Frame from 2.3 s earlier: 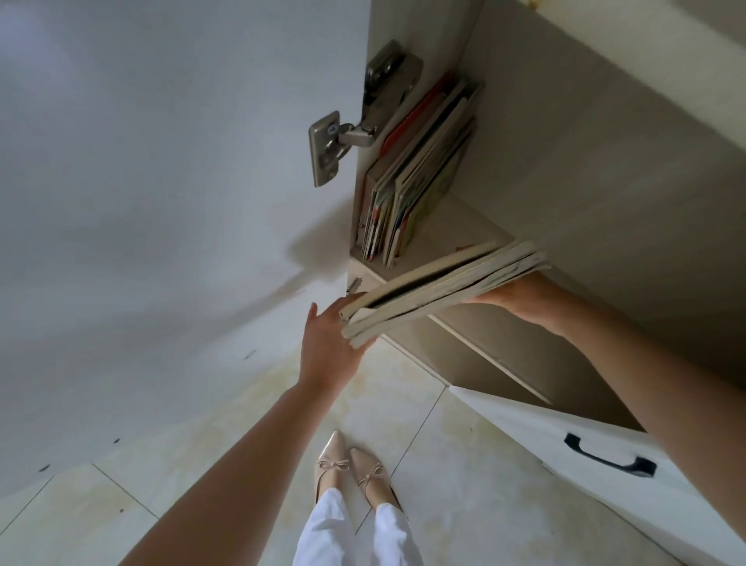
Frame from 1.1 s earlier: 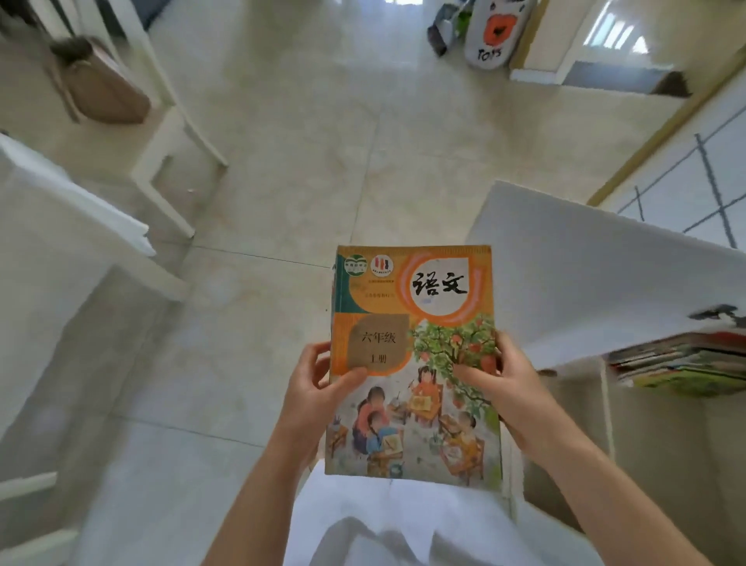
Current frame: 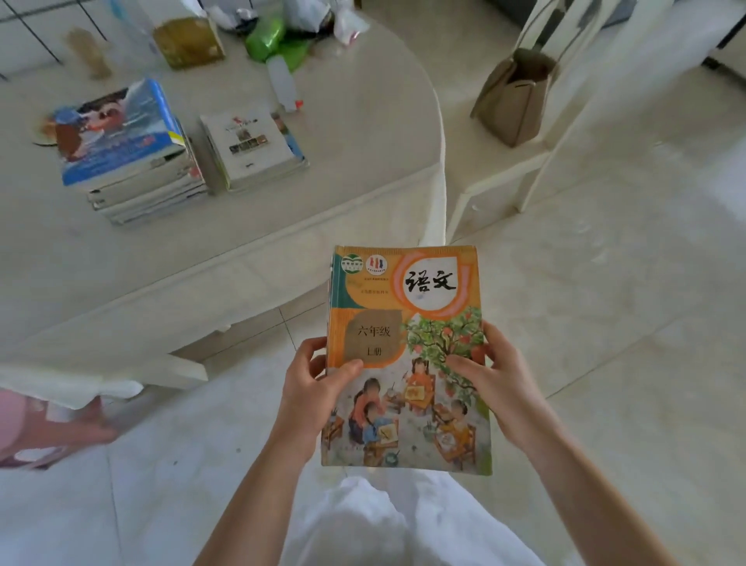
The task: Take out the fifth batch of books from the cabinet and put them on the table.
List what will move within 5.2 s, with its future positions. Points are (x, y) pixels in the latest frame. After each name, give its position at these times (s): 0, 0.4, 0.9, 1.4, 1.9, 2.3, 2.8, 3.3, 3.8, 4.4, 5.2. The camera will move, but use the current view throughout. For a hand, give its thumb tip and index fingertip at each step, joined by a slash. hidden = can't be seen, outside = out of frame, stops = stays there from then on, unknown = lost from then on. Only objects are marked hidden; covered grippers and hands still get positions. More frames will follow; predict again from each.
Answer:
stack of textbooks with orange cover: (406, 358) (380, 276) (313, 192) (285, 172) (294, 198) (297, 207) (286, 153) (267, 156) (263, 155) (258, 154) (253, 146)
left hand: (359, 360)/(344, 345) (334, 258)/(316, 248) (260, 172)/(239, 156) (238, 165)/(214, 144) (240, 168)/(229, 175) (243, 179)/(236, 185) (239, 145)/(215, 131) (220, 132)/(222, 137) (223, 128)/(218, 132) (225, 128)/(215, 130) (275, 134)/(284, 118)
right hand: (448, 354)/(459, 320) (409, 236)/(409, 205) (327, 153)/(334, 121) (297, 131)/(289, 83) (303, 157)/(308, 139) (313, 164)/(310, 152) (299, 115)/(291, 95) (277, 108)/(274, 106) (274, 108)/(270, 100) (271, 106)/(270, 104) (331, 150)/(343, 134)

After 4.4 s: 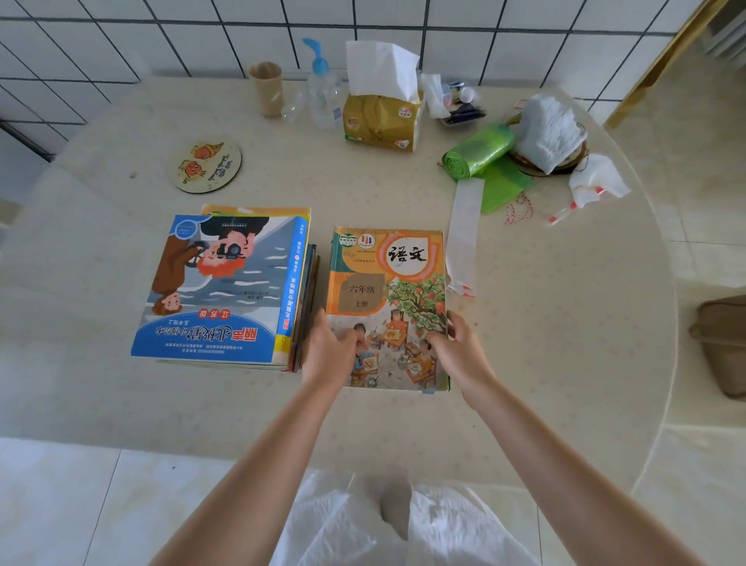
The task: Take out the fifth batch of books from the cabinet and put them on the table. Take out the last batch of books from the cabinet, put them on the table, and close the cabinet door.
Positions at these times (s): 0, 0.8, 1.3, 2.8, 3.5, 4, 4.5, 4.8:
left hand: (354, 328)/(342, 318) (405, 443)/(432, 420) outside unknown
right hand: (429, 329)/(430, 312) (473, 534)/(507, 511) outside unknown

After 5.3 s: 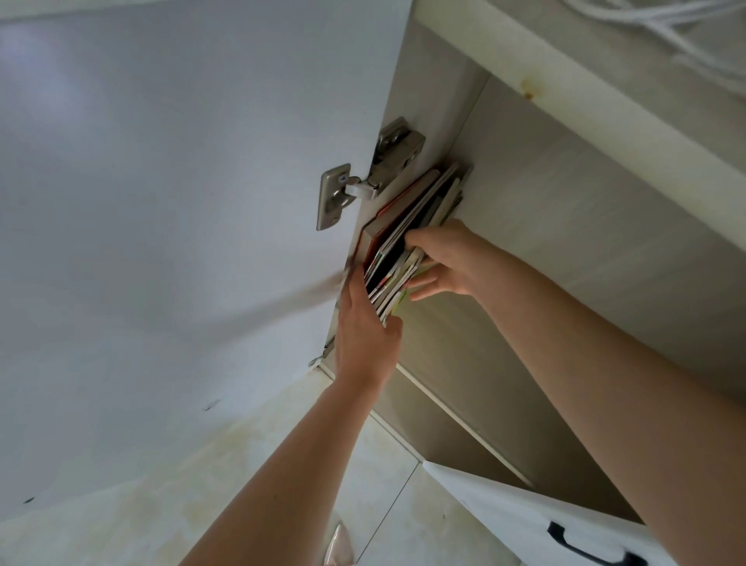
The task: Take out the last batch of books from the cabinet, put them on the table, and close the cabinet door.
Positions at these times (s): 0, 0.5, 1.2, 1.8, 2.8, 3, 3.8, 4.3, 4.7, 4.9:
stack of picture books with green cover: (404, 239) (399, 241) (400, 248) (395, 256) (407, 269) (404, 265) (424, 316) (423, 312) (412, 315) (403, 315)
left hand: (390, 315)/(359, 258) (389, 318)/(376, 289) (393, 314)/(371, 257) (406, 329)/(382, 281) (406, 325)/(353, 268) (398, 326)/(373, 270) (412, 388)/(396, 324) (387, 385)/(376, 326) (386, 383)/(377, 337) (384, 379)/(372, 344)
right hand: (406, 250)/(416, 242) (394, 242)/(406, 241) (396, 246)/(433, 232) (395, 288)/(415, 269) (407, 238)/(436, 226) (395, 214)/(425, 220) (428, 285)/(462, 263) (459, 312)/(478, 238) (444, 318)/(430, 258) (442, 317)/(428, 281)

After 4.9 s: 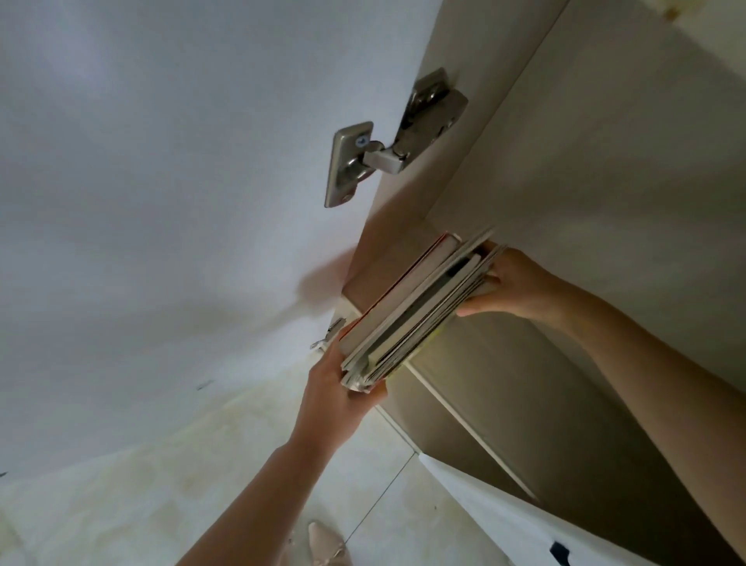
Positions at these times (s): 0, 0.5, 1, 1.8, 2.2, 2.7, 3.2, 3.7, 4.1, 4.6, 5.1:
stack of picture books with green cover: (417, 312) (376, 463) hidden hidden hidden hidden hidden hidden hidden hidden hidden
left hand: (390, 380)/(379, 339) (340, 547)/(328, 462) unknown
right hand: (459, 315)/(447, 274) (415, 378)/(394, 330) unknown

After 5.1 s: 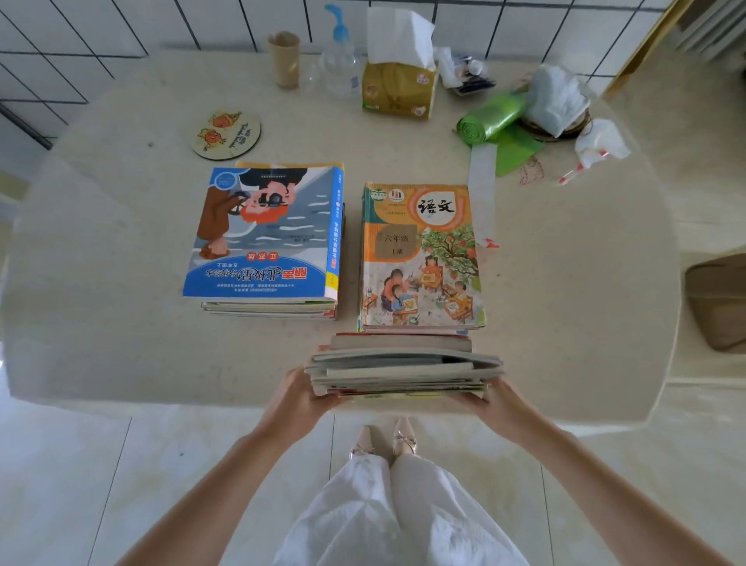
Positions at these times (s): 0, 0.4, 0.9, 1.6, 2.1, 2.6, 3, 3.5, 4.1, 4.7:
stack of picture books with green cover: (404, 366) (441, 299) (443, 249) (437, 248) (435, 251) (424, 252) (424, 252) hidden hidden hidden
left hand: (352, 391)/(349, 361) (385, 330)/(374, 308) (399, 256)/(385, 253) (417, 254)/(371, 249) (415, 271)/(377, 254) (427, 279)/(416, 232) (477, 413)/(507, 396) outside outside unknown
right hand: (447, 393)/(439, 359) (487, 324)/(495, 291) (486, 259)/(480, 248) (467, 261)/(470, 247) (460, 268)/(478, 240) (498, 284)/(527, 261) (535, 461)/(552, 444) outside outside unknown

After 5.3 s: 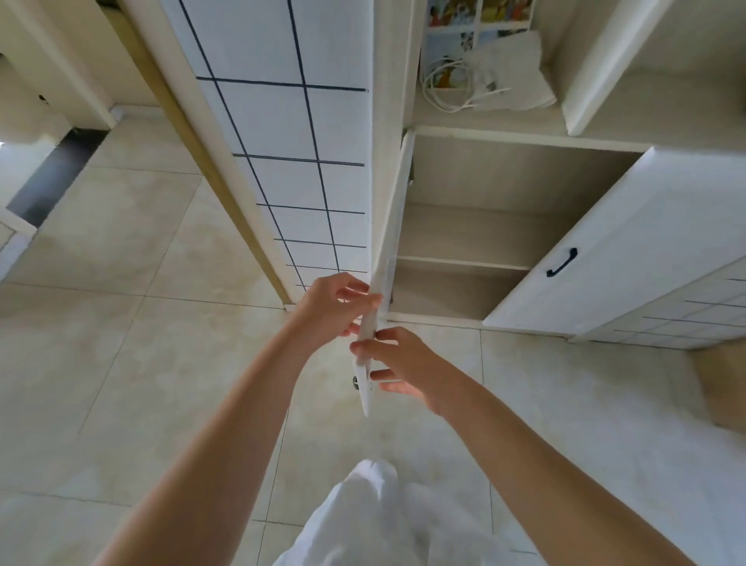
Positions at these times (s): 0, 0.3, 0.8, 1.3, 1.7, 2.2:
white cabinet door: (385, 268) (441, 272) (567, 234) (641, 162) (613, 128) (586, 118)
left hand: (383, 295)/(372, 294) (446, 299)/(425, 302) (526, 254)/(517, 250) (575, 200)/(565, 180) (543, 189)/(566, 149) (536, 182)/(564, 135)
right hand: (348, 347)/(363, 339) (431, 362)/(431, 341) (561, 326)/(544, 301) (638, 260)/(627, 212) (639, 199)/(637, 161) (611, 194)/(630, 140)

